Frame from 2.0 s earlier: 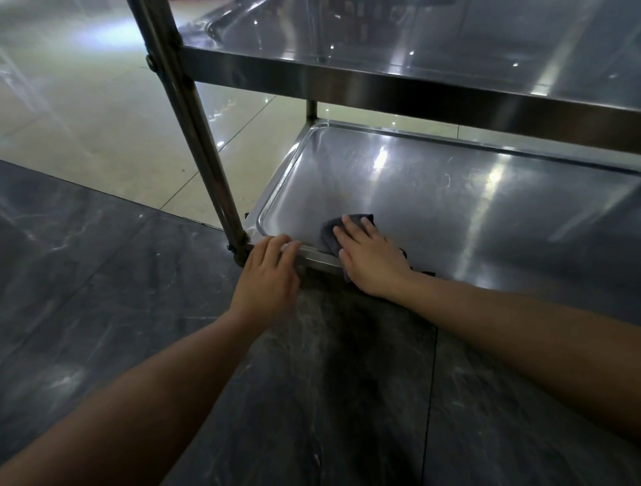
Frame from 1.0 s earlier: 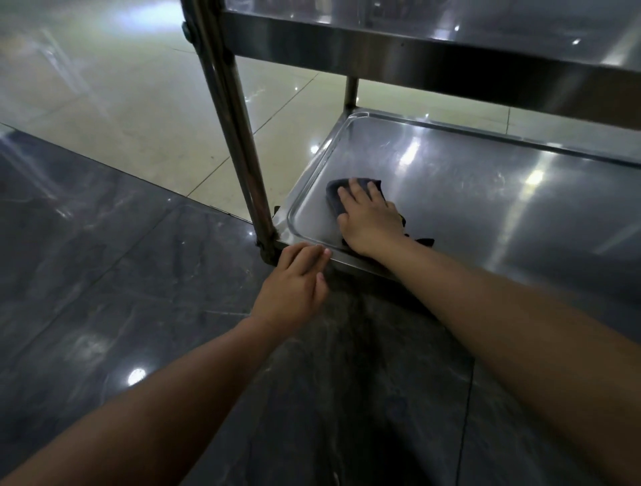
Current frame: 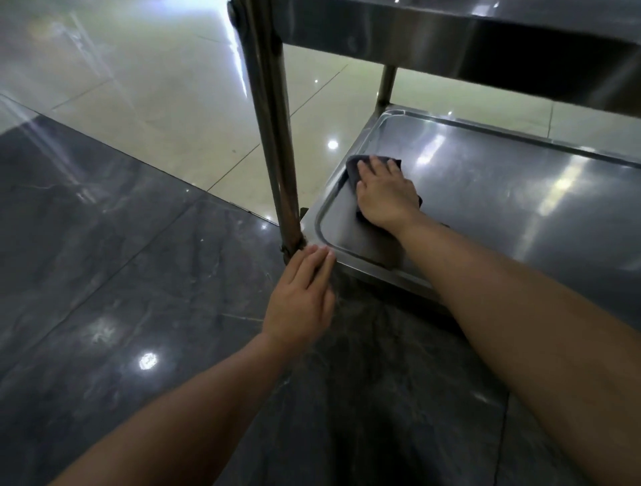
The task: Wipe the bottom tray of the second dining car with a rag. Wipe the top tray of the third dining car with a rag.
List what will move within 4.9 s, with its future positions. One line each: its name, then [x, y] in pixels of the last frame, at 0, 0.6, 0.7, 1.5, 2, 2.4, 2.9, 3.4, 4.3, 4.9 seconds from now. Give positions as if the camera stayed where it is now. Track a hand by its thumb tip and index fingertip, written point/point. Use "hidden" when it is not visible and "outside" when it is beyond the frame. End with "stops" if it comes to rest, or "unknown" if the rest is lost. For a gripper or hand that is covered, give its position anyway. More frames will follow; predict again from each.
dark gray rag: [374, 177] [353, 243] [389, 257] outside hidden hidden hidden hidden hidden hidden
left hand: [328, 282]/[327, 252] [339, 284]/[345, 254] [370, 286]/[372, 257] outside unknown
right hand: [360, 180]/[362, 160] [347, 271]/[335, 237] [372, 291]/[360, 248] outside unknown

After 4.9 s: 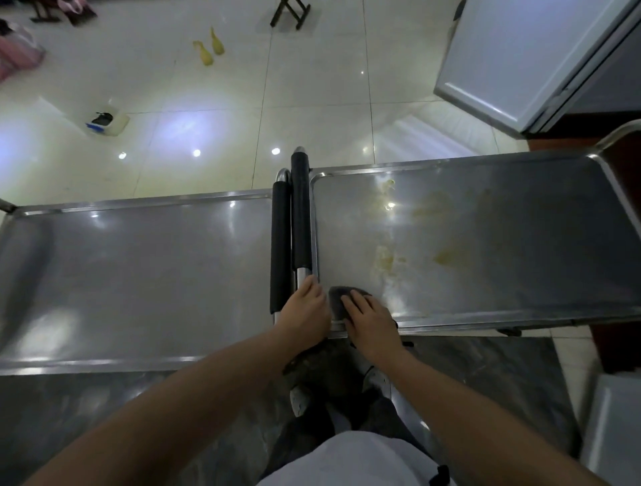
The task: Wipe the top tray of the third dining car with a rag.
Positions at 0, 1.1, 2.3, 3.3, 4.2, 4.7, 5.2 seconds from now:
dark gray rag: [352, 306] [344, 243] [375, 247] [400, 235] [442, 278] [452, 236] [478, 287]
left hand: [327, 318]/[321, 302] [314, 248]/[308, 226] [314, 253]/[306, 224] [312, 254]/[306, 227] [392, 321]/[386, 304] [438, 331]/[429, 316] [450, 340]/[441, 323]
right hand: [347, 326]/[347, 302] [331, 251]/[338, 231] [364, 261]/[367, 238] [392, 241]/[396, 220] [432, 283]/[436, 262] [442, 245]/[444, 224] [471, 303]/[470, 278]

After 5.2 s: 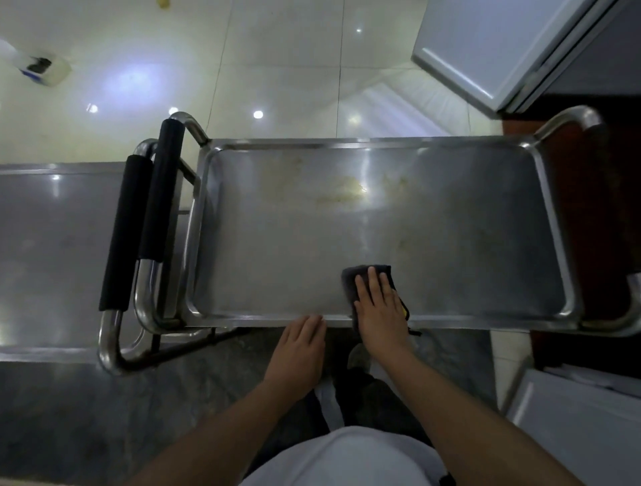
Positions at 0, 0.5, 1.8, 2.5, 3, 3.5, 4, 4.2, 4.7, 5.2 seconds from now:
dark gray rag: [369, 289] [374, 227] [416, 227] [439, 297] [465, 238] [489, 267] [514, 269] [510, 233] [544, 250] [516, 325]
left hand: [320, 348]/[320, 326] [335, 348]/[334, 325] [389, 343]/[382, 324] [387, 346]/[385, 325] [437, 340]/[429, 326] [456, 342]/[444, 327] [489, 344]/[475, 326] [485, 345]/[472, 325] [489, 344]/[477, 325] [454, 399]/[449, 375]
right hand: [359, 306]/[363, 278] [363, 236]/[369, 212] [408, 237]/[411, 213] [428, 312]/[433, 288] [453, 247]/[458, 223] [477, 283]/[479, 255] [503, 281]/[504, 255] [499, 243]/[501, 217] [528, 259]/[535, 234] [497, 343]/[508, 311]

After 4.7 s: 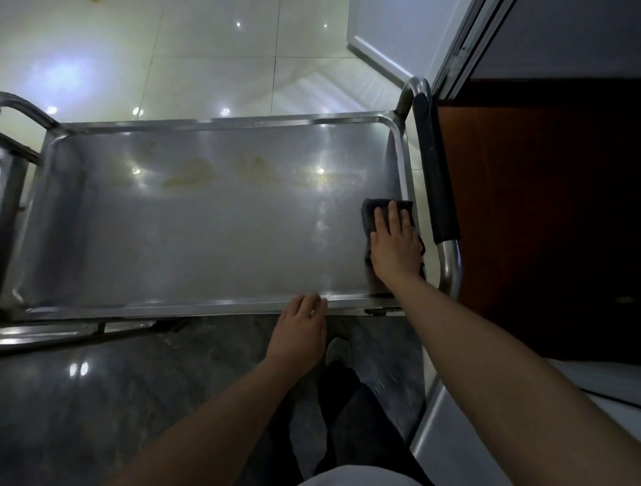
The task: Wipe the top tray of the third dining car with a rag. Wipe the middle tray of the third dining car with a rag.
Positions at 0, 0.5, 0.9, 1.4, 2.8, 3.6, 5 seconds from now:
dark gray rag: [390, 223] [355, 301] [270, 306] [177, 307] [132, 332] [138, 286] [174, 270]
left hand: [323, 322]/[321, 303] [266, 379]/[273, 355] [174, 411]/[190, 382] [88, 385]/[95, 359] [79, 373]/[92, 360] [144, 321]/[133, 307] [155, 324]/[159, 310]
right hand: [374, 234]/[382, 208] [337, 321]/[349, 288] [263, 330]/[262, 292] [168, 334]/[166, 294] [129, 356]/[124, 326] [131, 298]/[127, 280] [162, 276]/[167, 260]

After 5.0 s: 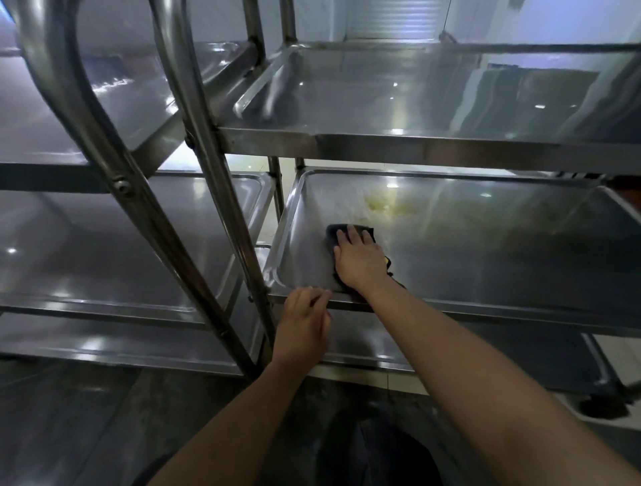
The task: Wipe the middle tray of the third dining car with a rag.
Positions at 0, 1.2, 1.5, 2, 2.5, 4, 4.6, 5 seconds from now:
dark gray rag: [352, 243] [388, 264] [379, 223] [410, 242] [433, 274] [462, 268] [466, 219] [482, 257]
left hand: [325, 312]/[326, 295] [355, 320]/[357, 300] [353, 322]/[354, 297] [352, 321]/[354, 298] [397, 327]/[398, 307] [432, 322]/[435, 302] [427, 312]/[429, 292] [430, 316]/[432, 294]
right hand: [337, 247]/[342, 231] [374, 267]/[379, 247] [369, 222]/[372, 210] [398, 248]/[404, 228] [423, 282]/[423, 260] [452, 271]/[452, 254] [456, 220]/[456, 207] [471, 259]/[472, 240]

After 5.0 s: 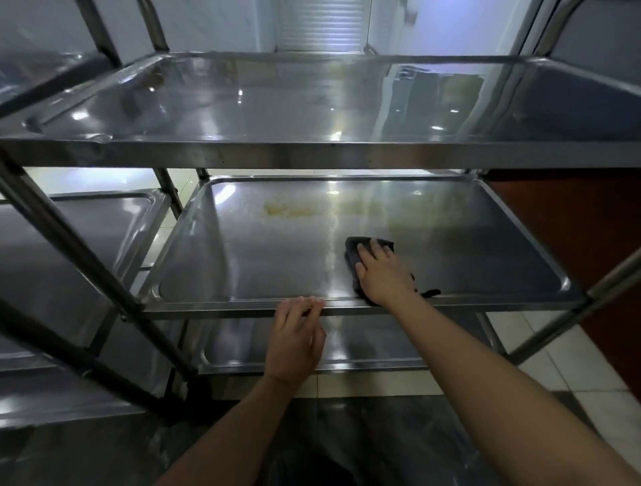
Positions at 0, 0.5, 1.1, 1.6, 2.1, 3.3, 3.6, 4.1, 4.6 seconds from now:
dark gray rag: [371, 258] [391, 270] [391, 221] [414, 275] [433, 272] [468, 278] [469, 274] [460, 226] [498, 270]
left hand: [317, 323]/[319, 301] [359, 321]/[360, 304] [348, 322]/[352, 299] [346, 331]/[349, 312] [396, 334]/[399, 313] [422, 325]/[422, 307] [440, 329]/[442, 308] stops
right hand: [359, 261]/[363, 242] [382, 273]/[382, 256] [382, 222]/[384, 210] [405, 280]/[404, 260] [426, 273]/[424, 255] [466, 282]/[458, 263] [467, 278]/[460, 260] [458, 227]/[455, 214] [496, 274]/[489, 255]

